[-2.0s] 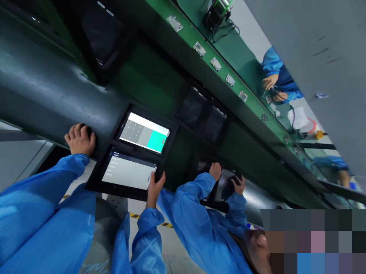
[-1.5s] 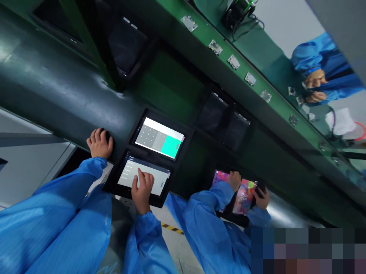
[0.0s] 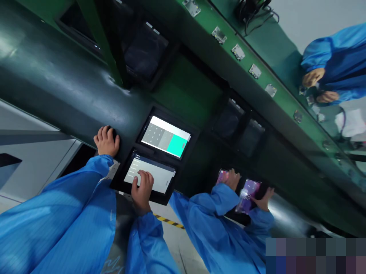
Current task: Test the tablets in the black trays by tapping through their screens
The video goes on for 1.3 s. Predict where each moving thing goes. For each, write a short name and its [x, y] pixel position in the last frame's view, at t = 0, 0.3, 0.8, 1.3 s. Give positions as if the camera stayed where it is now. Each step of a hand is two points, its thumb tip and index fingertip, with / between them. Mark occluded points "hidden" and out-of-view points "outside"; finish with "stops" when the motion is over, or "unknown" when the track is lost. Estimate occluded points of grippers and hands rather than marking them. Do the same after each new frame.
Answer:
right hand: [137, 178]/[137, 172] [136, 172]/[141, 161] [132, 173]/[134, 162] [132, 175]/[132, 166]

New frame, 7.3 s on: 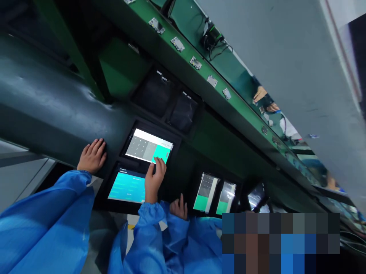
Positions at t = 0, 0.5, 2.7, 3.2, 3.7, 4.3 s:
right hand: [152, 165]/[153, 159] [140, 189]/[139, 184] unknown

